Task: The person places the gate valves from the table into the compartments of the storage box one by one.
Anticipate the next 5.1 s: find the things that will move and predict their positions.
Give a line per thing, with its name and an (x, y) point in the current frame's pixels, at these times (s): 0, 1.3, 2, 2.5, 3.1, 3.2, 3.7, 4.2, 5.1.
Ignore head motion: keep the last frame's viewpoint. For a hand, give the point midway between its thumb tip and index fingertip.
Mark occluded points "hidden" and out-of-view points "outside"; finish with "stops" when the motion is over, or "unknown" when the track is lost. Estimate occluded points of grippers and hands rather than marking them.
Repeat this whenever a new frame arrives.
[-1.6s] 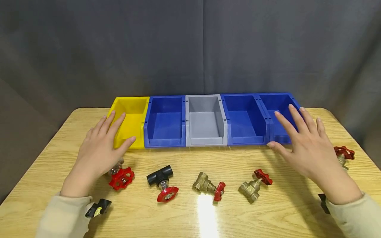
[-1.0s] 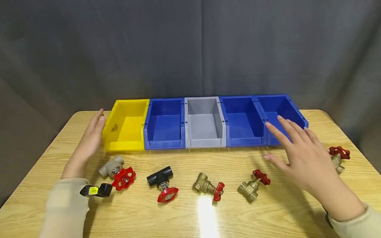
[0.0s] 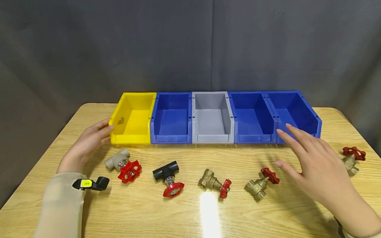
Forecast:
right hand: (270, 145) (280, 145) (294, 141) (305, 137) (331, 128) (334, 129) (343, 133) (335, 141) (323, 154)

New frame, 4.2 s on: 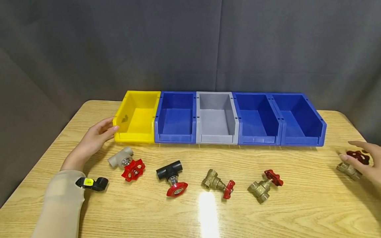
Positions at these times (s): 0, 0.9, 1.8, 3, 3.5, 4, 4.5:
brass gate valve with red handwheel: (353, 164) (352, 164) (351, 162) (351, 140) (338, 129) (323, 119) (309, 114)
right hand: (339, 144) (326, 157) (332, 157) (325, 133) (321, 128) (304, 120) (294, 115)

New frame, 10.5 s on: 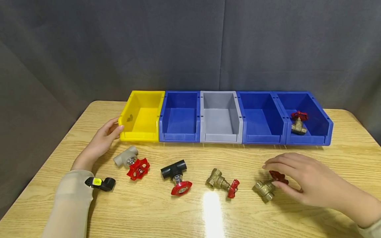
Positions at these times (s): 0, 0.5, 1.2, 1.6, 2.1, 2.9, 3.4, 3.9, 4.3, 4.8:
brass gate valve with red handwheel: (269, 186) (269, 186) (268, 189) (268, 190) (267, 189) (266, 187) (266, 180) (268, 168) (269, 152) (271, 133)
right hand: (264, 172) (256, 185) (253, 191) (253, 191) (252, 190) (254, 183) (254, 176) (256, 164) (258, 150) (258, 132)

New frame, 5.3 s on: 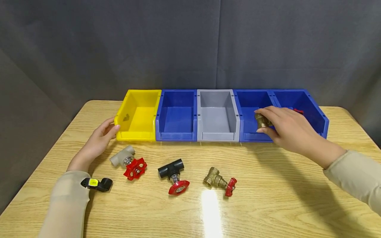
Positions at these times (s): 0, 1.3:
brass gate valve with red handwheel: (267, 120) (252, 115)
right hand: (254, 122) (244, 117)

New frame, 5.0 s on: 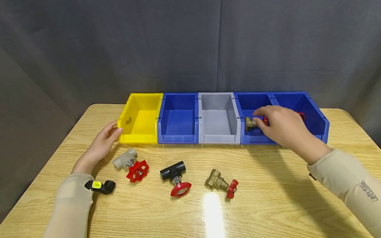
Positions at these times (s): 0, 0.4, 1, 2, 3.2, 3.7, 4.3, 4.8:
left hand: (126, 124) (126, 124) (126, 124) (126, 124) (126, 124) (126, 124) (122, 117) (121, 110)
right hand: (251, 119) (249, 126) (265, 125) (314, 111) (320, 118) (316, 118) stops

